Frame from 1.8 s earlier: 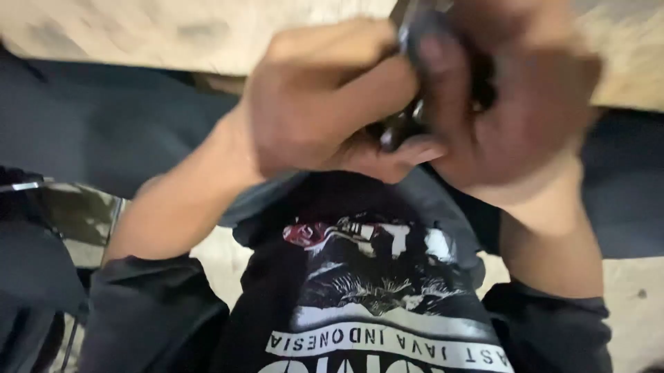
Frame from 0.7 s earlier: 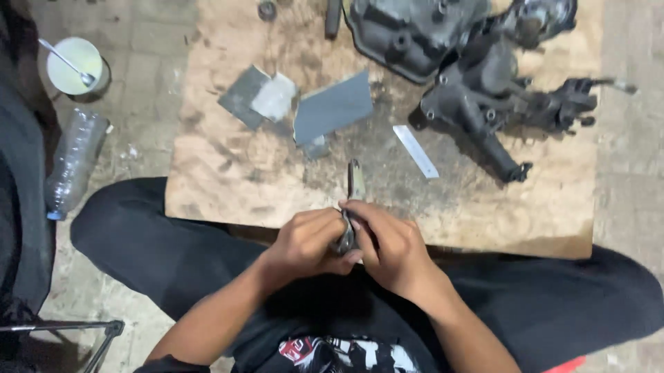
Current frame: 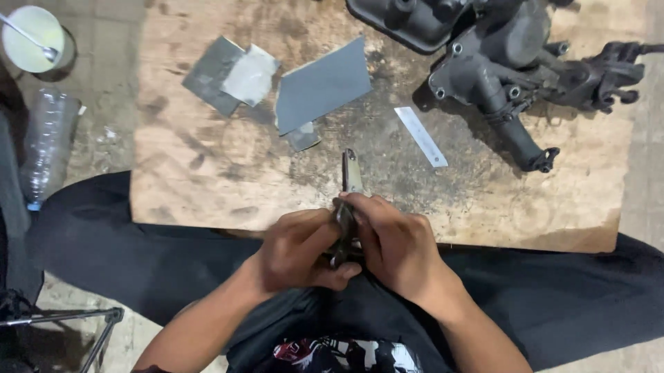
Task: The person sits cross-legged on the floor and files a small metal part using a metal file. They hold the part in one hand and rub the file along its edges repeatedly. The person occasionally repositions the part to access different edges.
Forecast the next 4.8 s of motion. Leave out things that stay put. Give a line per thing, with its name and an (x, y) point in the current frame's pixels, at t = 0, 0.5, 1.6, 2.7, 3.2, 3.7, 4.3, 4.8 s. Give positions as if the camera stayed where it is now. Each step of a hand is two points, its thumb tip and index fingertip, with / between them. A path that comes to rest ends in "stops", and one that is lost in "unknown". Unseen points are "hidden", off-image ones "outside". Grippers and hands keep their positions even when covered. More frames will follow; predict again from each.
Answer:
flat metal bracket: (348, 202) (349, 194) (349, 206) (345, 216) (346, 212) (342, 221) stops
small folded sandpaper piece: (343, 208) hidden hidden (362, 208) (350, 208) (340, 218) (341, 214) (347, 209)
left hand: (361, 268)/(339, 244) (363, 259)/(335, 239) (344, 268)/(327, 252) (326, 247)/(323, 237) (344, 250)/(328, 226) (344, 269)/(331, 233) stops
right hand: (353, 216)/(336, 196) (368, 211)/(356, 183) (354, 221)/(345, 202) (360, 220)/(362, 200) (357, 219)/(352, 206) (345, 223)/(337, 214) (348, 219)/(340, 213) (351, 218)/(344, 212)

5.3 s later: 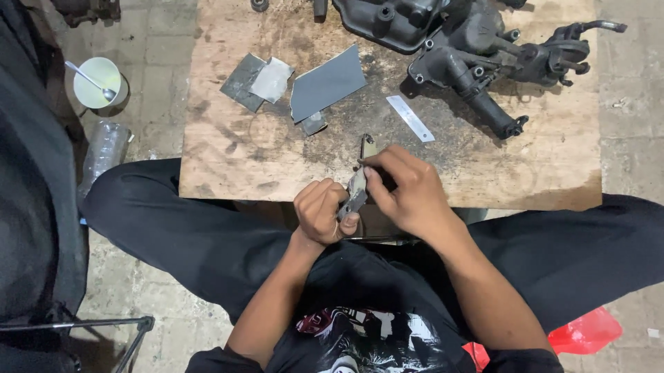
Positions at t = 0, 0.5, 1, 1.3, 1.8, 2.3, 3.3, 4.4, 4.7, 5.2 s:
small folded sandpaper piece: (362, 165) (352, 182) (356, 174) (360, 169) (353, 172) (354, 170) (354, 169) (356, 167) (357, 167) (351, 175)
right hand: (370, 171)/(365, 168) (360, 187)/(352, 183) (363, 182)/(357, 179) (369, 179)/(360, 174) (363, 178)/(355, 175) (362, 175)/(355, 174) (362, 176)/(355, 172) (364, 173)/(359, 171) (365, 173)/(359, 170) (359, 180)/(353, 176)

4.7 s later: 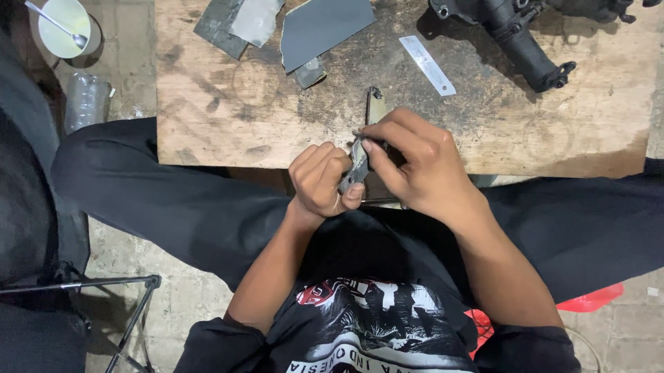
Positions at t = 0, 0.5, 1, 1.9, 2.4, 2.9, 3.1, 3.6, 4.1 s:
small folded sandpaper piece: (361, 136) (355, 145) (360, 132) (362, 141) (353, 158) (364, 135) (367, 130) (354, 149) (345, 150)
left hand: (362, 191)/(349, 171) (362, 192)/(349, 170) (360, 190)/(347, 170) (359, 184)/(344, 172) (353, 180)/(344, 173) (350, 179)/(340, 173) (345, 179)/(340, 173) (337, 176)/(337, 177) (329, 174)/(335, 171)
right hand: (371, 143)/(363, 139) (364, 152)/(357, 147) (369, 140)/(363, 135) (368, 149)/(361, 144) (359, 163)/(355, 161) (368, 146)/(364, 140) (374, 140)/(370, 134) (359, 157)/(353, 150) (351, 157)/(343, 150)

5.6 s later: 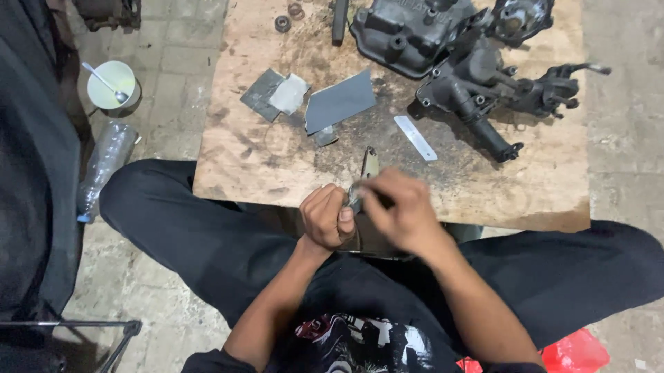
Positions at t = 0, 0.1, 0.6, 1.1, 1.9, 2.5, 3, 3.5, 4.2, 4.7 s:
small folded sandpaper piece: (359, 186) (365, 178) (363, 178) (353, 189) (349, 193) (350, 193) (358, 179) (369, 198) (383, 212) (368, 192)
right hand: (364, 193)/(358, 189) (369, 186)/(363, 180) (367, 184)/(362, 179) (360, 194)/(352, 188) (356, 197)/(349, 194) (358, 197)/(350, 194) (365, 185)/(357, 180) (381, 215)/(361, 188) (388, 229)/(363, 195) (373, 203)/(362, 181)

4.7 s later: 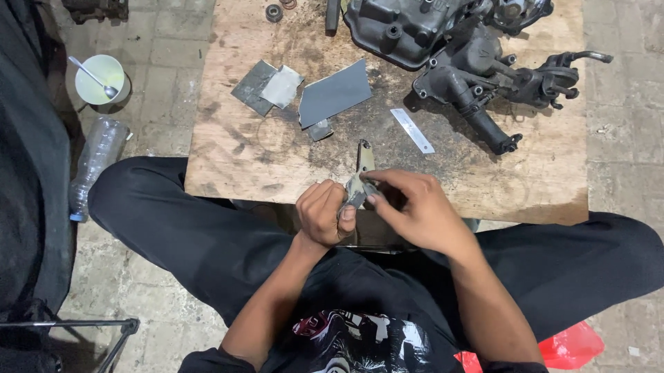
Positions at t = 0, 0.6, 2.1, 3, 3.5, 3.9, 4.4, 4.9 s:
small folded sandpaper piece: (370, 190) (360, 183) (354, 180) (352, 176) (351, 175) (352, 175) (354, 172) (349, 179)
right hand: (375, 201)/(365, 178) (365, 185)/(355, 182) (362, 184)/(352, 183) (359, 179)/(349, 179) (359, 178)/(349, 178) (359, 178)/(349, 178) (359, 177)/(349, 175) (357, 182)/(347, 180)

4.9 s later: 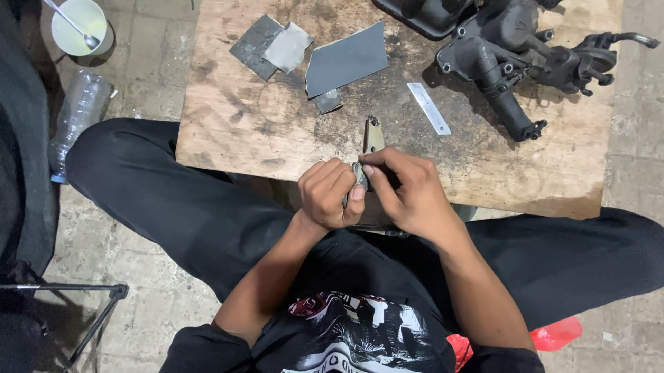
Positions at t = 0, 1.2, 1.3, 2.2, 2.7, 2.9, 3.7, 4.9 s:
flat metal bracket: (361, 167) (365, 167) (365, 167) (377, 163) (373, 163) stops
small folded sandpaper piece: (364, 164) (371, 157) (371, 157) (383, 153) (375, 159) (371, 161) (365, 161) (375, 154)
left hand: (365, 189)/(349, 193) (368, 190)/(351, 194) (368, 190)/(350, 194) (379, 189)/(357, 193) (374, 187)/(356, 193) (373, 188)/(355, 192) (371, 187)/(354, 191) (376, 190)/(355, 192)
right hand: (372, 168)/(361, 165) (377, 162)/(368, 158) (376, 161)/(367, 157) (389, 155)/(378, 153) (382, 162)/(371, 158) (376, 165)/(367, 160) (374, 167)/(363, 160) (381, 160)/(374, 155)

